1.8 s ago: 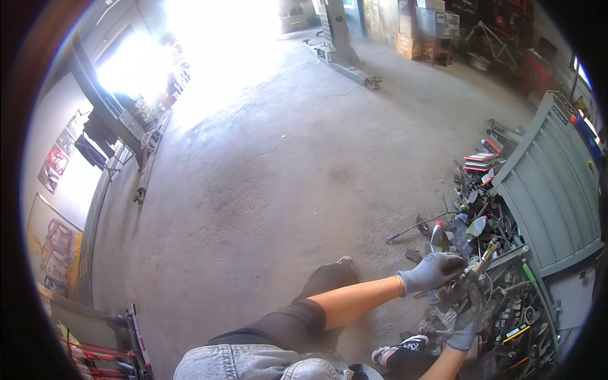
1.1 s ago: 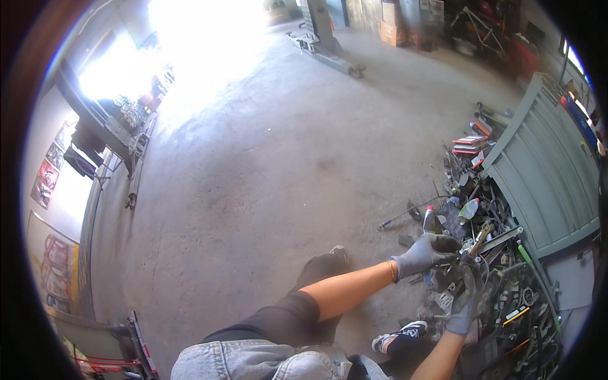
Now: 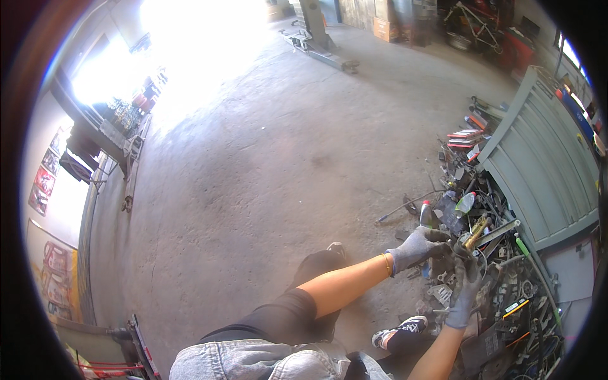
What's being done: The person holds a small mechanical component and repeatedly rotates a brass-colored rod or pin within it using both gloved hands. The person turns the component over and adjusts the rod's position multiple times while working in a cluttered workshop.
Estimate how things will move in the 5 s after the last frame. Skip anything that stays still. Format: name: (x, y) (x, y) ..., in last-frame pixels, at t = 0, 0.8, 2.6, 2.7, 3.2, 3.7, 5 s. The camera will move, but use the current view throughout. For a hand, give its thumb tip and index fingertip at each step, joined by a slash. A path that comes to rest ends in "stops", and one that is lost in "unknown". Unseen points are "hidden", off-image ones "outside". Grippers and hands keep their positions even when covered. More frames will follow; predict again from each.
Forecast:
left hand: (446, 248)/(449, 241) (446, 248)/(450, 236) (442, 248)/(447, 238) (444, 251)/(449, 239) (445, 245)/(448, 238) (440, 236)/(445, 234) (448, 249)/(454, 235)
right hand: (457, 261)/(461, 250) (472, 260)/(466, 250) (472, 258)/(462, 254) (472, 259)/(463, 254) (471, 259)/(463, 253) (471, 255)/(464, 252) (466, 259)/(471, 248)

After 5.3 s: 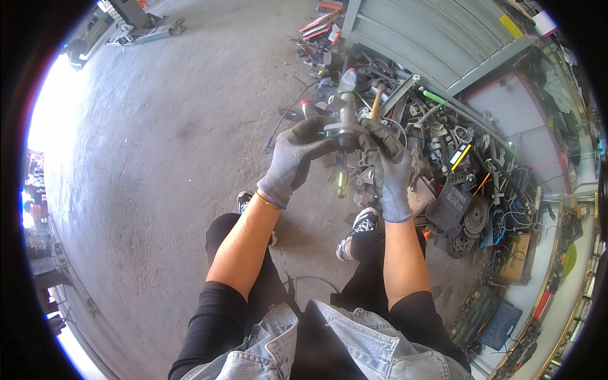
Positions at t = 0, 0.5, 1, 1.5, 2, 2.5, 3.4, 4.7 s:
metal cylinder component with brass push rod: (345, 130) (340, 125) (342, 125) (339, 127) (334, 125) (334, 125) (333, 136) (342, 151)
left hand: (333, 142)/(332, 123) (326, 134)/(328, 120) (328, 135)/(327, 113) (326, 140)/(326, 113) (322, 133)/(324, 112) (319, 133)/(321, 113) (318, 142)/(324, 125) (347, 165)/(343, 149)
right hand: (362, 140)/(366, 123) (359, 144)/(367, 122) (363, 147)/(367, 130) (366, 148)/(366, 133) (364, 145)/(367, 127) (358, 149)/(361, 131) (369, 133)/(361, 127) (369, 135)/(364, 143)

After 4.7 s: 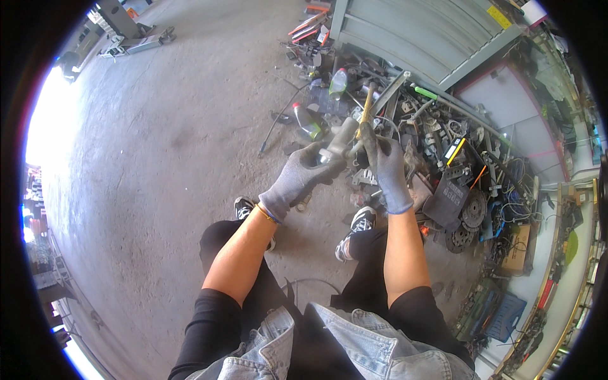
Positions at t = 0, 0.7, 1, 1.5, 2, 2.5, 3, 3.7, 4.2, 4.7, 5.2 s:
metal cylinder component with brass push rod: (334, 152) (326, 147) (327, 148) (322, 150) (323, 146) (322, 145) (321, 156) (325, 155) (318, 159) (316, 154) (319, 147)
left hand: (340, 166)/(335, 150) (331, 166)/(324, 131) (329, 168)/(321, 131) (328, 168)/(325, 145) (328, 166)/(320, 133) (325, 170)/(320, 129) (323, 161)/(324, 160) (319, 141)/(333, 157) (314, 136)/(329, 162) (313, 136)/(326, 159) (313, 136)/(324, 153)
right hand: (360, 134)/(356, 143) (350, 135)/(349, 151) (350, 135)/(348, 153) (346, 134)/(336, 151) (346, 132)/(339, 150) (347, 134)/(339, 148) (343, 141)/(339, 161) (339, 147)/(346, 132) (338, 159)/(341, 138) (335, 156)/(339, 135) (331, 155)/(340, 147)

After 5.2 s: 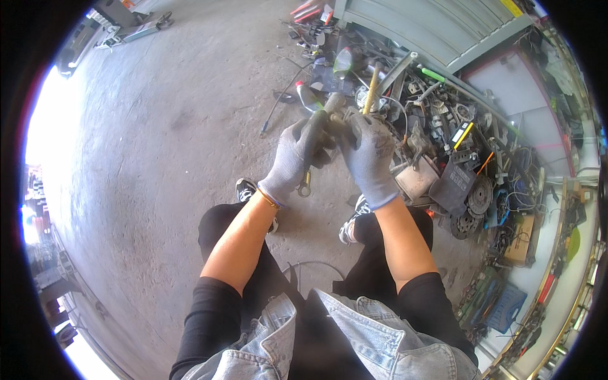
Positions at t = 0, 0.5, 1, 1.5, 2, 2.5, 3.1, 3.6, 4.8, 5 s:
metal cylinder component with brass push rod: (324, 125) (326, 114) (335, 129) (340, 135) (347, 131) (355, 128) (355, 131) (348, 127) (331, 112) (331, 112)
left hand: (318, 113)/(329, 131) (330, 120)/(324, 117) (321, 102)/(336, 143) (330, 105)/(354, 147) (356, 148)/(365, 137) (371, 163)/(361, 140) (357, 138)/(357, 155) (343, 117)/(350, 145) (331, 113)/(337, 120) (332, 113)/(338, 119)
right hand: (336, 134)/(346, 126) (336, 128)/(338, 130) (353, 143)/(352, 106) (355, 152)/(358, 125) (347, 130)/(356, 103) (345, 114)/(364, 87) (372, 106)/(365, 91) (374, 106)/(363, 100) (344, 122)/(353, 96) (341, 123)/(344, 99)

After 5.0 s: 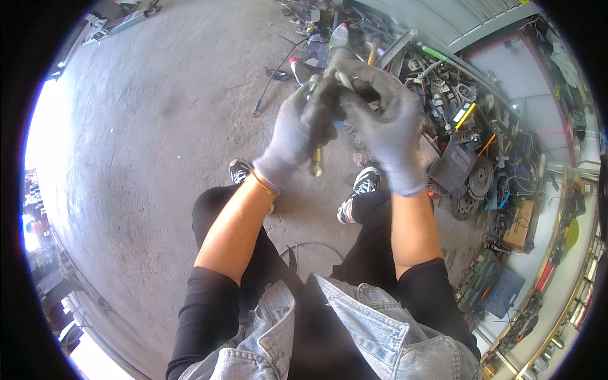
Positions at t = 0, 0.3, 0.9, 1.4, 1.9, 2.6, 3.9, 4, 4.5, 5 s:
metal cylinder component with brass push rod: (328, 85) (338, 101) (345, 112) (335, 105) (332, 106) (323, 100) (339, 111) (339, 110) (323, 93) (320, 89)
left hand: (328, 87)/(336, 94) (326, 77)/(346, 128) (365, 149)/(356, 127) (352, 133)/(342, 132) (339, 133)/(342, 130) (331, 119)/(330, 132) (352, 136)/(345, 140) (351, 133)/(344, 139) (338, 111)/(339, 123) (337, 109)/(335, 109)
right hand: (338, 97)/(342, 72) (358, 121)/(354, 84) (346, 96)/(373, 97) (357, 80)/(351, 68) (363, 112)/(358, 81) (343, 121)/(346, 113) (367, 82)/(356, 56) (365, 81)/(356, 55) (342, 101)/(340, 66) (339, 92)/(348, 76)

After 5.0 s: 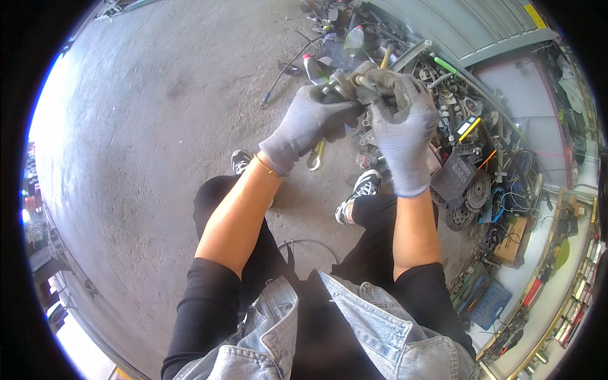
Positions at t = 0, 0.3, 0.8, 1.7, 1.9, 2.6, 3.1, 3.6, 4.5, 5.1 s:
metal cylinder component with brass push rod: (344, 87) (338, 89) (353, 106) (360, 109) (360, 106) (348, 87) (346, 90) (356, 101) (363, 110) (354, 99)
left hand: (357, 109)/(355, 109) (355, 110)/(351, 118) (363, 132)/(362, 131) (372, 134)/(362, 131) (371, 129)/(362, 131) (362, 108)/(361, 109) (361, 109)/(356, 114) (370, 124)/(367, 128) (373, 139)/(366, 147) (367, 122)/(364, 127)
right hand: (363, 93)/(374, 79) (368, 106)/(369, 73) (386, 127)/(380, 92) (382, 79)/(382, 69) (390, 82)/(378, 60) (368, 98)/(380, 65) (359, 97)/(364, 65) (383, 120)/(378, 83) (375, 91)/(371, 75) (372, 106)/(372, 70)

